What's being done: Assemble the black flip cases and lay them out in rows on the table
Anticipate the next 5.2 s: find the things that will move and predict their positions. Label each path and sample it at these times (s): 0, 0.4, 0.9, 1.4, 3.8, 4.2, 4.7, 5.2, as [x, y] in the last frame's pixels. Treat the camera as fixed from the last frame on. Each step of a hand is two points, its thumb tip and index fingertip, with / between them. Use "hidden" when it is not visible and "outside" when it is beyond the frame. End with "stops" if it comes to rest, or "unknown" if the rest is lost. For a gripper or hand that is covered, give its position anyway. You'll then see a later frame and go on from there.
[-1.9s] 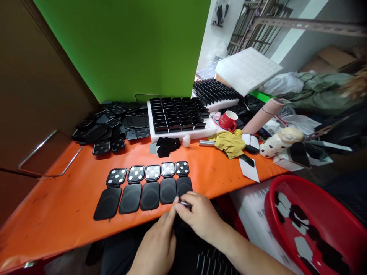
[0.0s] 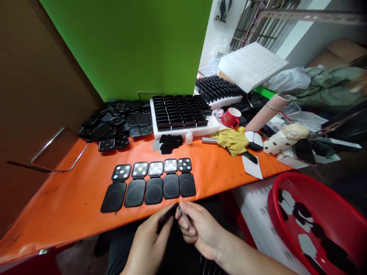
black flip case: [168, 215] [169, 213] [164, 210] [183, 214] [200, 176] stops
black flip case: hidden hidden hidden hidden [69, 185] [157, 187] [162, 195] [166, 196]
small metal screwdriver: [184, 216] [180, 227] [179, 223] hidden [218, 165] [187, 200] [188, 209] [181, 193]
left hand: [170, 221]/[175, 208] [169, 221]/[172, 210] [163, 211]/[164, 206] [179, 231]/[189, 221] [72, 177]/[71, 172] [140, 171]/[140, 168] [151, 174]/[151, 174] [172, 200]/[174, 185]
right hand: [182, 203]/[178, 218] [177, 216]/[174, 227] [181, 216]/[176, 228] [192, 202]/[192, 215] [215, 165]/[213, 164] [179, 201]/[178, 196] [177, 207]/[180, 215] [184, 196]/[177, 197]

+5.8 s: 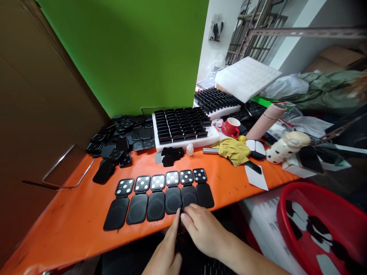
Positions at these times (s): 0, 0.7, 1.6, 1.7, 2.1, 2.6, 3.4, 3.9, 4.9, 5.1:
black flip case: [178, 223] [176, 215] [182, 226] [182, 226] [175, 223] [173, 226] [182, 240] [185, 242] [173, 232] [179, 237]
small metal screwdriver: [181, 212] [179, 217] [189, 214] [190, 215] [185, 206] [184, 210] hidden hidden [182, 224] hidden
left hand: [173, 256]/[178, 212] [177, 241]/[174, 207] [172, 264]/[182, 219] [178, 258]/[183, 218] [179, 233]/[177, 211] [176, 228]/[179, 211] [170, 253]/[186, 222] [172, 252]/[189, 224] [176, 235]/[180, 222] [174, 246]/[184, 223]
right hand: [185, 216]/[186, 225] [177, 219]/[181, 225] [183, 214]/[191, 225] [182, 213]/[190, 224] [187, 203]/[183, 212] [187, 205]/[183, 219] [185, 219]/[188, 231] [188, 221]/[190, 234] [186, 220]/[184, 235] [185, 220]/[188, 236]

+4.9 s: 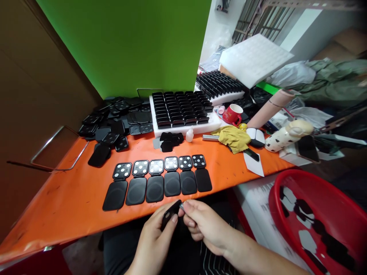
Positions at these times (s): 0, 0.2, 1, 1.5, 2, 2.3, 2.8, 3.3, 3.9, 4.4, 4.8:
black flip case: [172, 213] [178, 218] [181, 218] [181, 220] [168, 209] [175, 215] [175, 218] [178, 219] [165, 208] [175, 217] [182, 219]
small metal screwdriver: [182, 206] hidden hidden hidden [184, 213] hidden hidden hidden [185, 218] [189, 218] [195, 220]
left hand: [176, 216]/[179, 204] [173, 225]/[183, 205] [170, 228]/[186, 206] [172, 230]/[186, 207] [172, 211]/[175, 201] [170, 222]/[180, 203] [170, 227]/[182, 207] [167, 232]/[181, 208] [168, 206]/[168, 201] [177, 221]/[183, 207] [182, 229]/[191, 213]

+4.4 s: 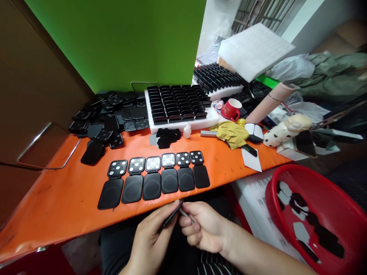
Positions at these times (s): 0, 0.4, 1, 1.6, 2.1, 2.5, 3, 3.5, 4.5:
black flip case: [172, 215] [179, 217] [215, 171] [214, 166] stops
black flip case: [96, 149] [96, 149] [96, 149] [96, 149] [82, 146] [70, 144] [174, 186] [178, 194] [175, 193]
small metal screwdriver: [186, 215] [193, 217] [226, 168] [230, 157] [227, 156] [228, 155] [198, 165] [195, 167] [193, 171]
left hand: [174, 219]/[180, 205] [179, 227]/[188, 211] [199, 185]/[201, 170] [210, 194]/[213, 174] unknown
right hand: [181, 207]/[180, 214] [185, 201]/[186, 213] [218, 168]/[219, 175] [227, 153]/[223, 156] [226, 155]/[224, 156] [227, 155]/[225, 155] [196, 166]/[193, 166] [186, 174]/[185, 171] [188, 171]/[190, 178]

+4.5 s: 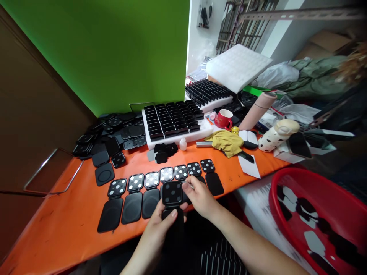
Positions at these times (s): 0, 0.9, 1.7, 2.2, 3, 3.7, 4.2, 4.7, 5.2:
black flip case: [173, 208] [175, 201] [175, 203] [175, 199] [178, 211] [169, 212] [180, 219] [171, 214] [172, 222]
small metal screwdriver: [189, 184] [181, 200] [180, 204] [179, 207] [183, 199] [181, 202] [184, 208] [188, 214] [184, 223]
left hand: [179, 208]/[175, 195] [180, 215]/[178, 195] [181, 217]/[175, 193] [180, 213]/[176, 191] [177, 230]/[177, 201] [173, 213]/[176, 202] [173, 232]/[183, 206] [175, 215]/[178, 208] [177, 222]/[180, 213]
right hand: [184, 185]/[187, 191] [173, 205]/[182, 207] [178, 202]/[176, 204] [174, 212]/[180, 217] [181, 201]/[183, 207] [183, 198]/[181, 212] [185, 201]/[186, 215] [188, 201]/[184, 218] [183, 215]/[183, 225]

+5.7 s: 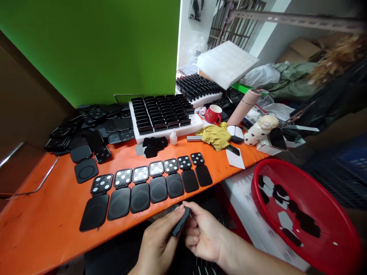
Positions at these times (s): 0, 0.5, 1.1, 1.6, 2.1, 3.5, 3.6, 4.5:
black flip case: [201, 170] [201, 170] [218, 166] hidden hidden hidden hidden hidden
black flip case: [180, 220] [171, 208] [219, 166] [209, 159] stops
small metal screwdriver: [191, 215] [208, 194] [210, 194] hidden hidden hidden hidden hidden
small white glue bottle: [173, 137] [173, 137] [173, 137] [173, 137] [175, 138] [217, 146] stops
left hand: [178, 227]/[185, 211] [175, 207]/[176, 204] [205, 185]/[206, 172] [220, 193]/[220, 174] [217, 187]/[223, 174] unknown
right hand: [186, 204]/[187, 216] [207, 189]/[208, 193] [220, 164]/[216, 165] [210, 150]/[206, 151] [179, 133]/[174, 136] [218, 140]/[215, 144] stops

